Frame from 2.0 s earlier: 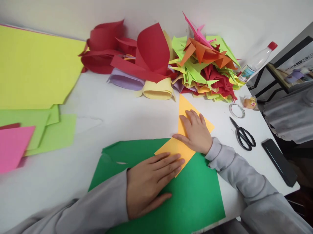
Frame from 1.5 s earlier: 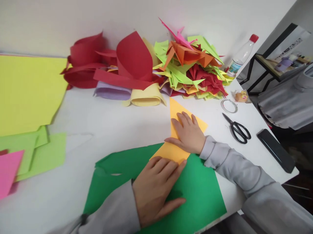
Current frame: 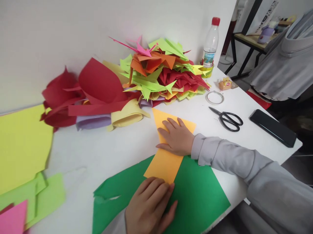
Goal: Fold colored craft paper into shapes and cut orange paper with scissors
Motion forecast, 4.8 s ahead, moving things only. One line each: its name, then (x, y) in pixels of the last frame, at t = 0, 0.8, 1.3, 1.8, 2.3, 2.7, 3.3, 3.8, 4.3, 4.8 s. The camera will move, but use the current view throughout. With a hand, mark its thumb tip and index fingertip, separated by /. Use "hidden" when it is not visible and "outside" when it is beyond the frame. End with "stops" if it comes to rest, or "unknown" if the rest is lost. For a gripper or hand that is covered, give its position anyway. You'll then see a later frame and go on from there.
orange paper sheet: (170, 144) (170, 143) (171, 143) (172, 142) (173, 139) (171, 141) (164, 144) (165, 144) (169, 143) (172, 138)
left hand: (172, 197)/(177, 189) (189, 179)/(184, 158) (185, 183)/(182, 167) (174, 188)/(177, 183) (172, 190)/(175, 187) (166, 185)/(158, 198) (150, 179)/(157, 174) (154, 177)/(161, 174) (160, 175)/(169, 167) (137, 167)/(143, 165)
right hand: (155, 147)/(159, 130) (158, 142)/(159, 131) (164, 131)/(165, 122) (174, 118)/(177, 112) (179, 114)/(182, 110) (179, 123)/(178, 115) (174, 147)/(174, 134) (169, 160)/(171, 159) (168, 164)/(171, 165) (174, 153)/(176, 152)

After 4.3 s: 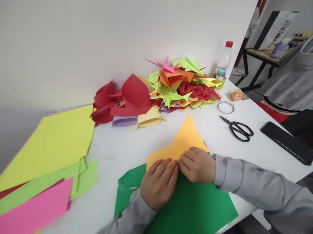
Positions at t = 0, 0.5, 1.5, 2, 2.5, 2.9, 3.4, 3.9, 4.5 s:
orange paper sheet: (182, 145) (185, 141) (182, 142) (179, 147) (166, 143) (166, 143) (168, 143) (175, 146) (174, 147)
left hand: (173, 172)/(181, 167) (155, 162)/(160, 162) (165, 167)/(170, 164) (169, 174)/(177, 169) (158, 164)/(163, 164) (155, 164)/(161, 164) (159, 163)/(165, 163) (171, 169)/(179, 164) (172, 171)/(180, 167)
right hand: (180, 164)/(182, 166) (186, 154)/(187, 155) (183, 158)/(184, 157) (180, 166)/(182, 166) (190, 147)/(192, 147) (194, 142)/(198, 144) (184, 153)/(182, 152) (180, 163)/(181, 164) (180, 165)/(180, 166)

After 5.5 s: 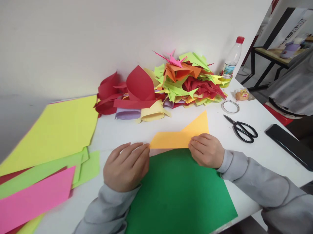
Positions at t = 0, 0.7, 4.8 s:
orange paper sheet: (183, 138) (177, 144) (137, 145)
left hand: (149, 150)/(153, 150) (171, 166)/(178, 162) (156, 147)/(145, 137)
right hand: (190, 149)/(188, 148) (183, 160)/(182, 160) (240, 133)/(241, 130)

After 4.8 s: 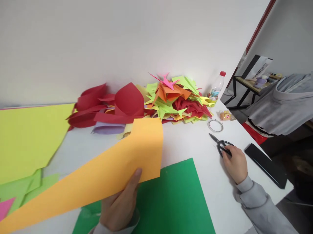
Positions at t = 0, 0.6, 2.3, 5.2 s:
orange paper sheet: (115, 168) (64, 189) hidden (136, 163)
black scissors: (222, 145) (193, 169) (172, 202) (178, 186)
left hand: (137, 169)/(125, 157) (90, 176)/(76, 161) unknown
right hand: (224, 151)/(224, 148) (199, 170)/(179, 161) (181, 177)/(148, 216) (185, 168)/(159, 210)

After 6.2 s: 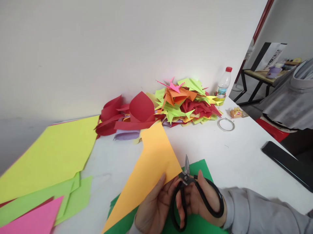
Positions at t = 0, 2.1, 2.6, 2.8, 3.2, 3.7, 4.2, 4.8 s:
orange paper sheet: (150, 166) hidden (156, 166) (158, 165) (160, 165) (160, 176) (162, 177) (164, 177)
black scissors: (192, 187) (194, 184) (197, 179) (201, 176) (200, 175) (205, 176) stops
right hand: (201, 168)/(177, 204) (199, 169)/(178, 188) (198, 164)/(185, 193) (200, 156)/(185, 176) (198, 155)/(188, 192) (201, 164)/(199, 198) (208, 166)/(190, 183) (208, 160)/(190, 182)

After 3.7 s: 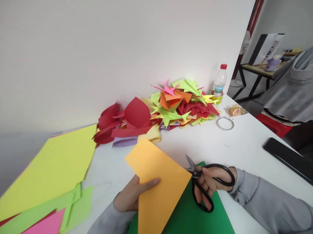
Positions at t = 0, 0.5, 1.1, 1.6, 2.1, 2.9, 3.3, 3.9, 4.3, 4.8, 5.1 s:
left hand: (162, 181)/(165, 171) (155, 177)/(164, 168) (170, 178)/(170, 169) (171, 176)/(172, 168) (170, 175)/(173, 167) (167, 173)/(173, 165) (167, 173)/(172, 165) (169, 174)/(172, 166) (172, 176)/(175, 165) (171, 176)/(172, 166) (169, 176)/(171, 168)
right hand: (199, 167)/(199, 202) (205, 170)/(190, 188) (206, 164)/(189, 187) (205, 159)/(183, 179) (207, 155)/(181, 171) (208, 153)/(182, 167) (208, 153)/(183, 165) (207, 154)/(181, 167) (207, 156)/(180, 170) (209, 153)/(180, 168) (210, 152)/(180, 168)

